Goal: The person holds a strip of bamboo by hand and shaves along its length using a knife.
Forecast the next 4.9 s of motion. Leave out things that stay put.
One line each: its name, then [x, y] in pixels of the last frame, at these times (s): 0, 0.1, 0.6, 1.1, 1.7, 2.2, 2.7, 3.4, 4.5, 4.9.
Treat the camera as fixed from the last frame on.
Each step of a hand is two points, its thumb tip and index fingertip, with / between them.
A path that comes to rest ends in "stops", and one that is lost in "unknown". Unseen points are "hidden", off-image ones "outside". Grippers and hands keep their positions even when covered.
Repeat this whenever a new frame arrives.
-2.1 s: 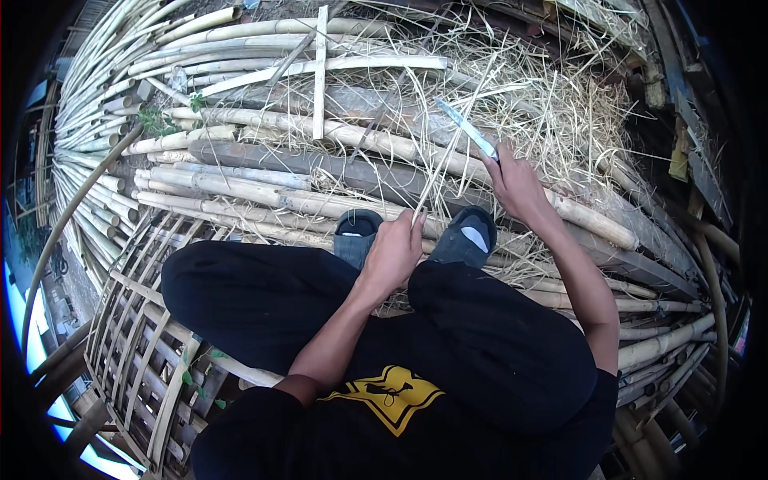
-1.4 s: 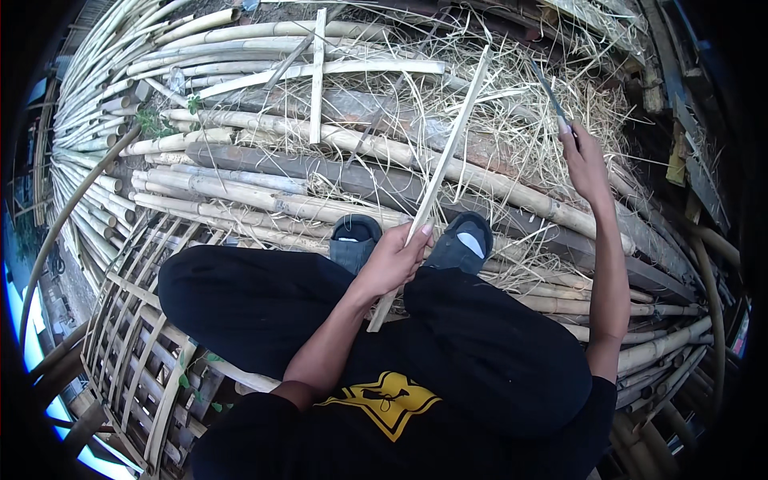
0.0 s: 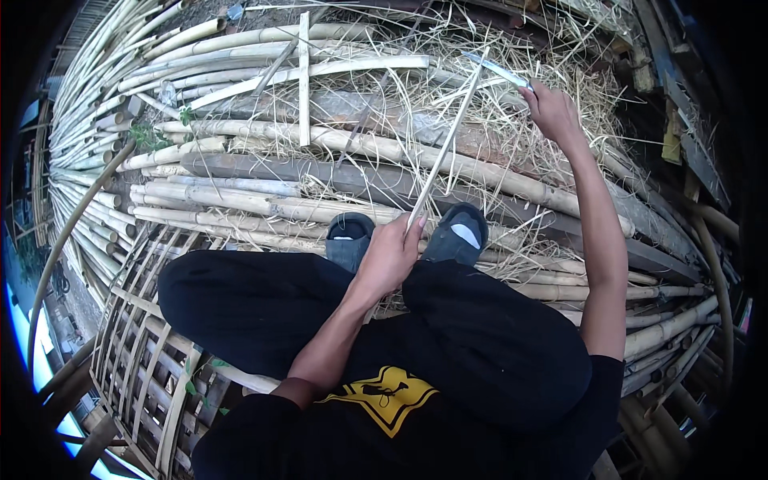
flat bamboo strip: [428, 185] [428, 181] [418, 182] [413, 169] [418, 179] [411, 176] [419, 187] [416, 171] [415, 180] [426, 185]
black-handled knife: [514, 78] [511, 76] [463, 130] [610, 49] [426, 200] [434, 166] [507, 82] [493, 56] [471, 99] [610, 37]
left hand: [423, 219]/[415, 238] [421, 214]/[413, 231] [416, 216]/[409, 234] [406, 217]/[403, 233] [416, 215]/[416, 237] [412, 206]/[408, 227] [418, 218]/[411, 240] [412, 214]/[406, 234] [410, 225]/[407, 242] [417, 233]/[410, 253]
right hand: [522, 87]/[535, 93] [517, 85]/[532, 95] [475, 153]/[488, 149] [610, 60]/[613, 75] [449, 212]/[461, 207] [453, 166]/[468, 155] [516, 92]/[531, 101] [502, 68]/[517, 82] [486, 105]/[488, 138] [609, 48]/[606, 62]

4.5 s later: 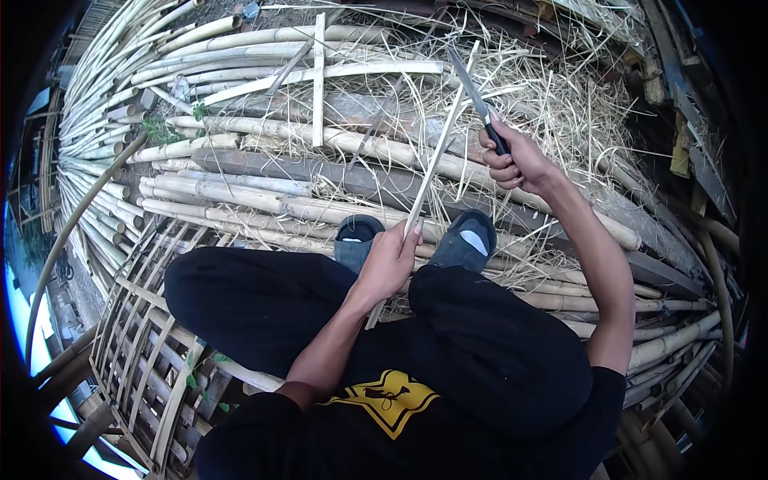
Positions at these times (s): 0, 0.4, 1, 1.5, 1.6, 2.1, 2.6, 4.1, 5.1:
flat bamboo strip: [424, 186] [435, 191] [419, 188] [430, 189] [428, 188] [427, 189] [426, 177] [410, 195] [425, 187]
black-handled knife: [481, 108] [619, 49] [510, 129] [436, 205] [434, 205] [436, 203] [441, 183] [503, 97] [451, 175]
left hand: [417, 231]/[414, 247] [424, 238]/[416, 258] [421, 215]/[430, 227] [433, 224]/[433, 233] [429, 221]/[429, 232] [430, 218]/[426, 222] [429, 210]/[426, 218] [412, 226]/[412, 244] [424, 218]/[423, 235]
right hand: [496, 114]/[497, 147] [617, 60]/[615, 74] [513, 152]/[522, 160] [451, 217]/[463, 218] [449, 218]/[460, 220] [448, 212]/[461, 214] [447, 189]/[468, 176] [508, 106]/[521, 120] [463, 180]/[483, 171]

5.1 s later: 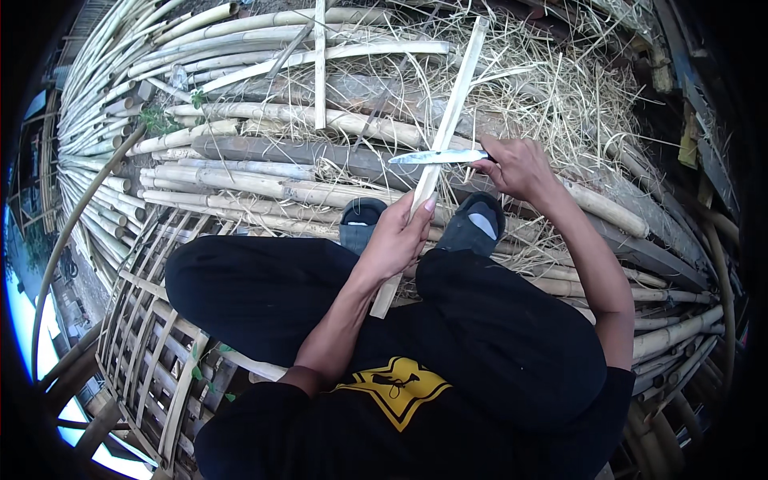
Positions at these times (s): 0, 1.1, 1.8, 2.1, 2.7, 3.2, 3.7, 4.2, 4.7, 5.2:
flat bamboo strip: [433, 168] [436, 184] [438, 172] [434, 168] [434, 158] [448, 157] [418, 146] [430, 158] [429, 165] [431, 165]
black-handled knife: [460, 156] [475, 120] [459, 162] [451, 162] [457, 142] [530, 77] [501, 109] [452, 146] [611, 64] [453, 151]
left hand: [433, 201]/[432, 218] [435, 226]/[429, 238] [440, 192]/[439, 198] [432, 189]/[429, 194] [431, 180]/[423, 190] [434, 200]/[427, 208] [415, 175]/[421, 171] [428, 178]/[434, 180] [427, 189]/[431, 191] [431, 184]/[431, 185]
right hand: [472, 162]/[493, 152] [448, 139]/[448, 155] [464, 173]/[473, 182] [454, 171]/[462, 182] [466, 137]/[473, 142] [534, 81]/[537, 92] [506, 128]/[520, 141] [466, 158]/[479, 155] [613, 77]/[612, 92] [467, 163]/[484, 165]

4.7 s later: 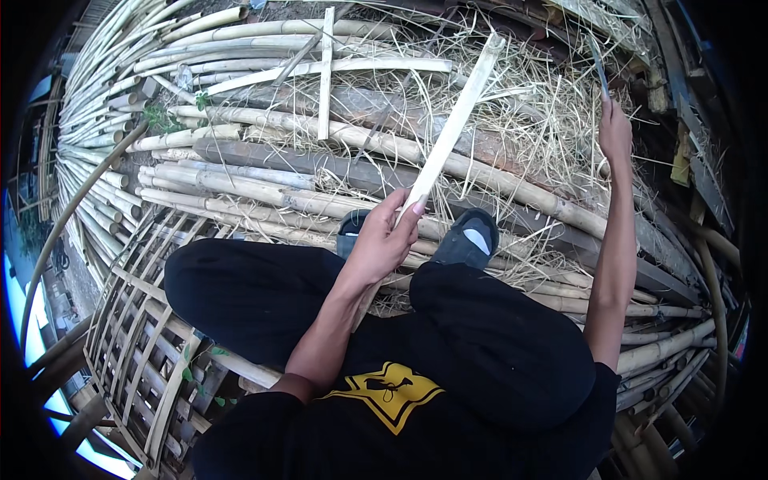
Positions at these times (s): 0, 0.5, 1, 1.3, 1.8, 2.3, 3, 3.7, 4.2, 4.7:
black-handled knife: [604, 84] [449, 167] [462, 160] [476, 136] [512, 105] [473, 129] [477, 104] [442, 158] [488, 116] [515, 102]
right hand: [605, 97]/[604, 111] [462, 179]/[478, 181] [474, 165]/[493, 163] [484, 143]/[507, 141] [520, 106]/[538, 110] [467, 142]/[491, 158] [472, 125]/[491, 143] [456, 161]/[461, 163] [467, 149]/[478, 162] [494, 125]/[506, 140]

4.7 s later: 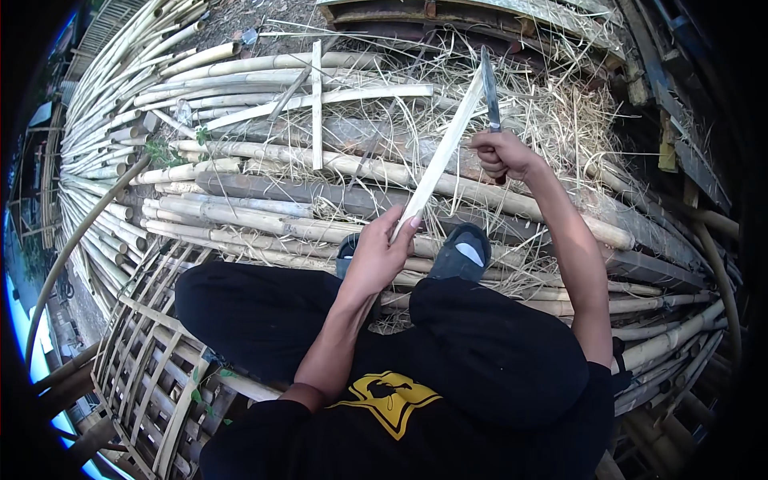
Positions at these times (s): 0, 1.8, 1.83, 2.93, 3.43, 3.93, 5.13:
flat bamboo strip: [418, 204] [426, 208] [426, 207] [390, 208] [399, 208] [393, 207] [365, 239]
black-handled knife: [493, 116] [501, 139] [496, 139] [462, 134] [483, 90] [415, 205] [586, 124]
left hand: [418, 218]/[418, 225] [427, 222]/[421, 233] [425, 220]/[420, 231] [388, 227]/[384, 250] [405, 221]/[402, 241] [392, 227]/[388, 248] [368, 251]/[367, 272]
right hand: [476, 141]/[489, 154] [479, 158]/[498, 171] [474, 159]/[492, 173] [468, 156]/[472, 176] [493, 102]/[499, 125] [440, 207]/[453, 196] [580, 122]/[566, 132]

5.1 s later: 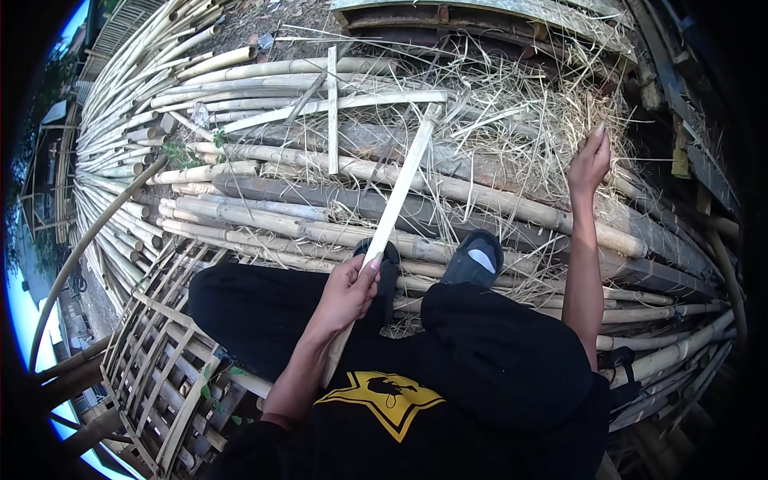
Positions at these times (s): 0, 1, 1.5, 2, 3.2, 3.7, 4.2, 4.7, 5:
flat bamboo strip: [378, 244] [398, 239] [408, 236] [411, 220] [436, 200] [442, 204] [416, 206] [435, 197] [435, 199]
black-handled knife: [599, 130] [419, 235] [486, 163] [458, 186] [465, 186] [451, 220] [511, 143] [454, 212] [449, 214]
right hand: [592, 127]/[579, 138] [457, 211]/[475, 206] [494, 166]/[481, 192] [465, 204]/[471, 209] [471, 202]/[482, 213] [459, 227]/[472, 235] [515, 162]/[524, 176] [469, 220]/[485, 222] [460, 217]/[470, 222]

